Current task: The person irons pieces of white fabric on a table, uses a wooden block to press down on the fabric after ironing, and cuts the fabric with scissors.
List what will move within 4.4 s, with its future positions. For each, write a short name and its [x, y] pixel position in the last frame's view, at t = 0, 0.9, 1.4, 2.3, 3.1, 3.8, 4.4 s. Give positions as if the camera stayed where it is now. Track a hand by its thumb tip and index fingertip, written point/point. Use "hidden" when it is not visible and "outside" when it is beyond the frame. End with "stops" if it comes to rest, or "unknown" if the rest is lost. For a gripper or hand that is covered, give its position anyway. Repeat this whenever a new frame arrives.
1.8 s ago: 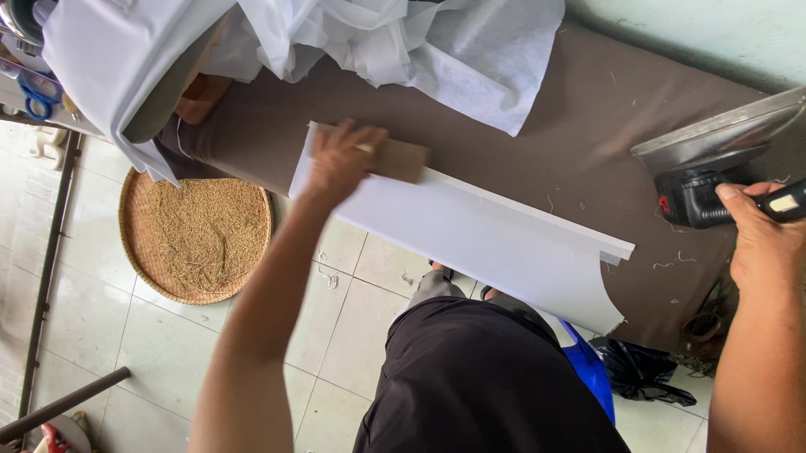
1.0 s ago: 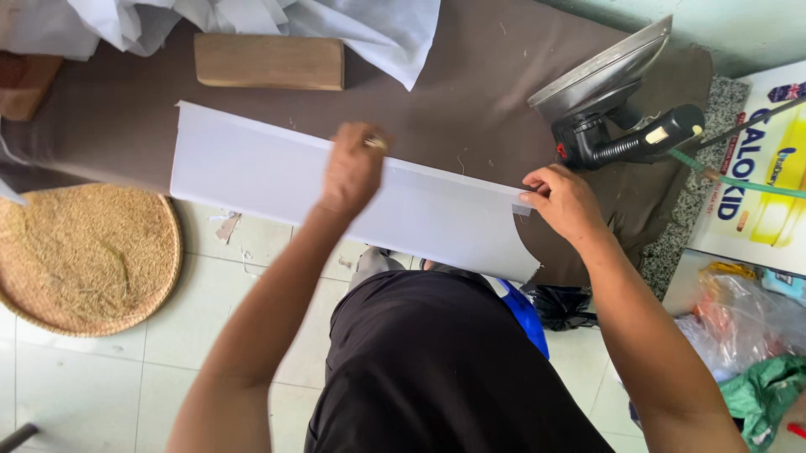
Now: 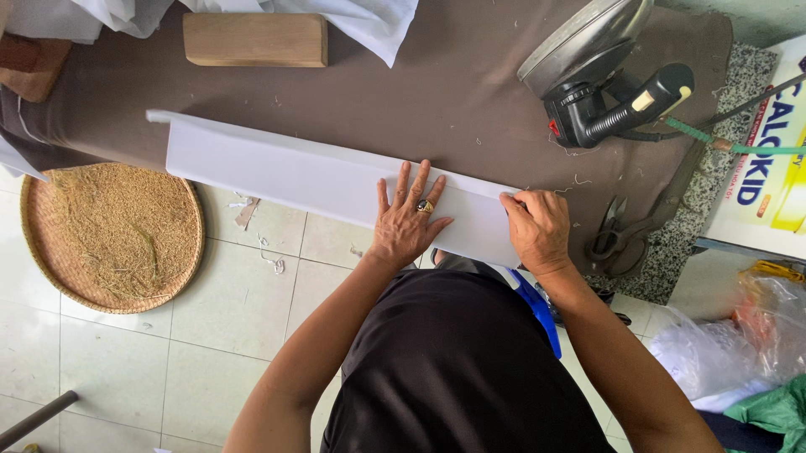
steam iron with black handle: [594, 78] [594, 78] [594, 78] [594, 78] [594, 78] [568, 226] [523, 200]
left hand: [452, 221]/[444, 178] [473, 237]/[468, 195] [470, 229]/[459, 187] [482, 232]/[481, 190] [483, 230]/[481, 186] [484, 232]/[480, 186] [449, 222]/[427, 175]
right hand: [507, 199]/[503, 201] [477, 234]/[482, 205] [478, 228]/[489, 197] [578, 221]/[617, 198] [643, 176]/[674, 156] [575, 211]/[588, 229] [501, 205]/[544, 201]

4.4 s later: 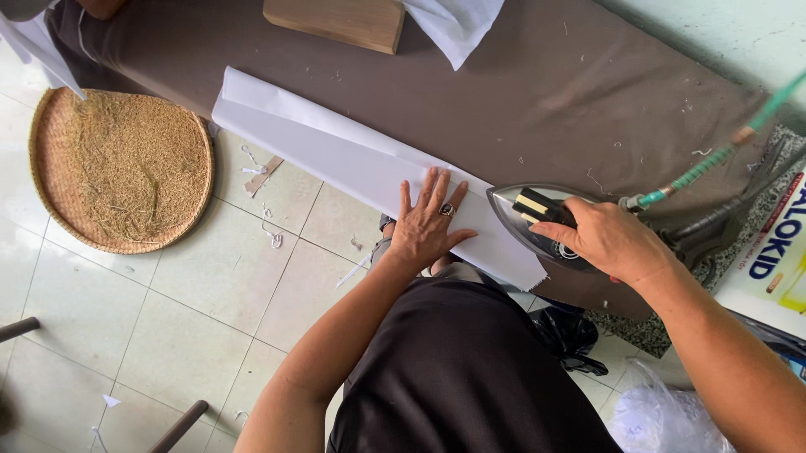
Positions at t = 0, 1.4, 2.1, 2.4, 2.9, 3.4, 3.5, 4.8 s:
steam iron with black handle: [557, 226] [536, 205] [571, 222] [599, 151] [630, 144] stops
light brown wooden block: [334, 20] [334, 20] [334, 20] [334, 20] [334, 20] [348, 22] [401, 65] [541, 217]
left hand: [474, 232]/[464, 183] [453, 181]/[413, 154] [452, 181]/[413, 161] [450, 181]/[413, 162] [451, 183]/[416, 164] [432, 184]/[413, 163] [418, 181]/[411, 165] [314, 106]/[317, 119]
right hand: [536, 226]/[576, 232] [510, 200]/[545, 201] [548, 229]/[582, 225] [612, 155]/[623, 162] [516, 180]/[526, 173] [368, 53]/[352, 2] [412, 100]/[405, 58] [361, 180]/[379, 143]

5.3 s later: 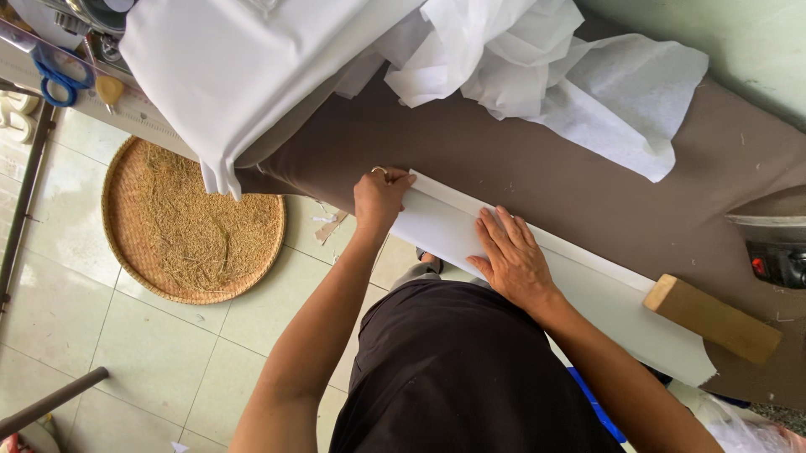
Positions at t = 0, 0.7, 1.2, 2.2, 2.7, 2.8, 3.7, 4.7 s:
steam iron with black handle: [774, 245] [774, 245] [774, 245] [774, 245] [774, 245] [774, 245] [804, 230] [523, 218]
left hand: [414, 178]/[409, 180] [411, 168]/[405, 176] [423, 206]/[428, 184] [469, 197]/[434, 173] [500, 203]/[429, 171] [499, 203]/[429, 171] [495, 202]/[427, 173] [438, 195]/[405, 166]
right hand: [464, 258]/[476, 223] [423, 219]/[422, 183] [428, 215]/[424, 188] [465, 268]/[480, 218] [544, 298]/[575, 254] [547, 301]/[577, 256] outside [491, 215]/[528, 211]

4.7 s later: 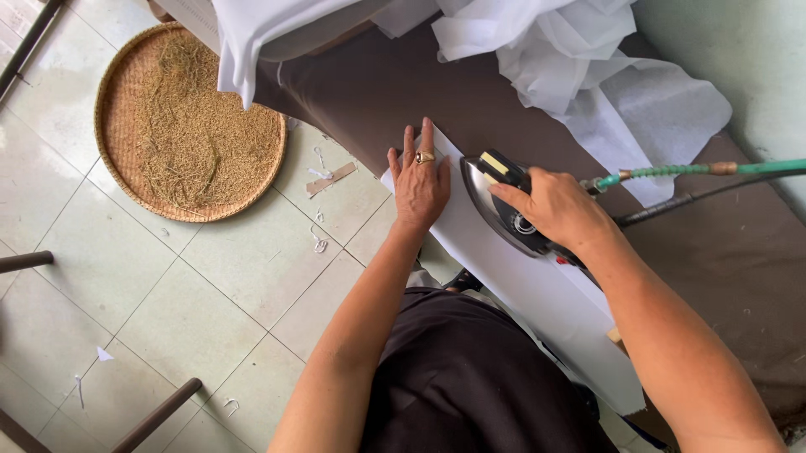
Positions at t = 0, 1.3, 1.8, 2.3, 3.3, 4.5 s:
steam iron with black handle: [519, 211] [478, 161] [486, 171] [486, 168] [539, 228] [481, 172]
left hand: [447, 162]/[427, 122] [432, 172]/[413, 137] [426, 169]/[416, 122] [430, 169]/[422, 120] [443, 162]/[437, 122] [508, 271]/[504, 277]
right hand: [496, 184]/[529, 197] [433, 123]/[477, 138] [450, 138]/[490, 154] [445, 138]/[484, 155] [518, 211]/[554, 226] [445, 138]/[484, 154]

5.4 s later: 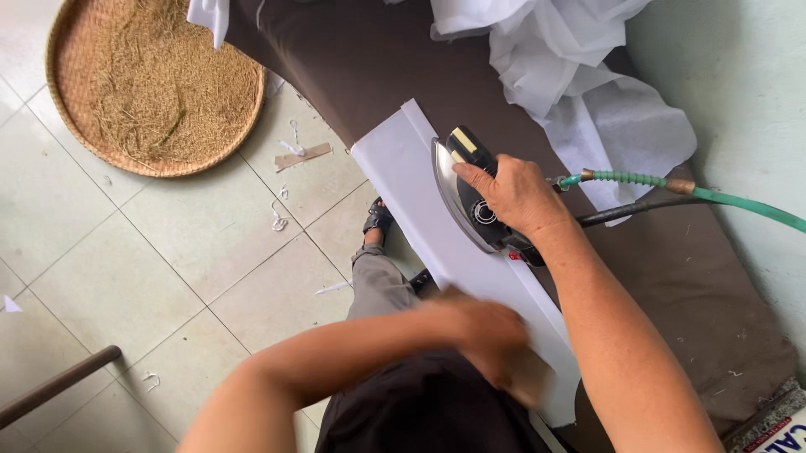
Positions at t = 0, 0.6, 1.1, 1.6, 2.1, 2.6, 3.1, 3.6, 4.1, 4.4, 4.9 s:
steam iron with black handle: [484, 199] [496, 203] [495, 204] [543, 265] [571, 305] [605, 346] [642, 389] [645, 393] [644, 390] [644, 390] [620, 370]
light brown wooden block: [497, 350] [393, 87] [408, 101] stops
left hand: [505, 389]/[504, 356] [404, 105]/[438, 98] [454, 288]/[457, 276] [591, 406]/[601, 350] [591, 422]/[608, 366] [536, 355]/[541, 340] [527, 294]/[523, 261] [508, 280]/[480, 245] [541, 340]/[543, 310] [542, 324]/[536, 284] [507, 300]/[513, 256]
right hand: [459, 166]/[495, 185] [472, 177]/[508, 204] [472, 179]/[509, 201] [514, 239]/[546, 251] [546, 282]/[572, 289] [596, 317]/[616, 331] [633, 357]/[646, 381] [635, 357]/[651, 387] [637, 361]/[646, 382] [637, 362]/[649, 386] [612, 355]/[636, 375]

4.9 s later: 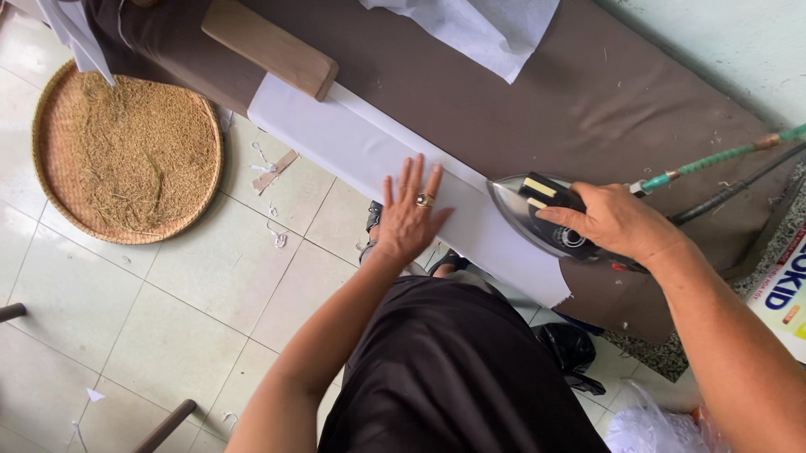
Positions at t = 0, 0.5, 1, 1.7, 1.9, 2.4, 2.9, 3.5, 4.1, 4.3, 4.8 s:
steam iron with black handle: [559, 221] [444, 158] [394, 124] [606, 225] [652, 169] [695, 154] stops
light brown wooden block: [270, 48] [270, 48] [300, 68] [454, 172] [482, 187] [540, 220] [405, 138] [388, 119] [388, 115] [346, 76] [333, 67]
left hand: [452, 210]/[438, 164] [278, 93]/[300, 29] [282, 86]/[306, 44] [440, 191]/[467, 149] [467, 208]/[495, 165] [519, 226]/[550, 198] [396, 161]/[417, 115] [467, 265]/[477, 236] [394, 147]/[421, 113] [346, 106]/[363, 67] [312, 114]/[275, 88]
right hand: [543, 209]/[582, 222] [415, 143]/[458, 154] [352, 124]/[403, 140] [578, 225]/[596, 225] [644, 171]/[657, 187] [686, 182]/[691, 185] [580, 246]/[592, 234] [506, 292]/[536, 258] [508, 260]/[545, 222] [507, 259]/[549, 222] [524, 280]/[558, 245]

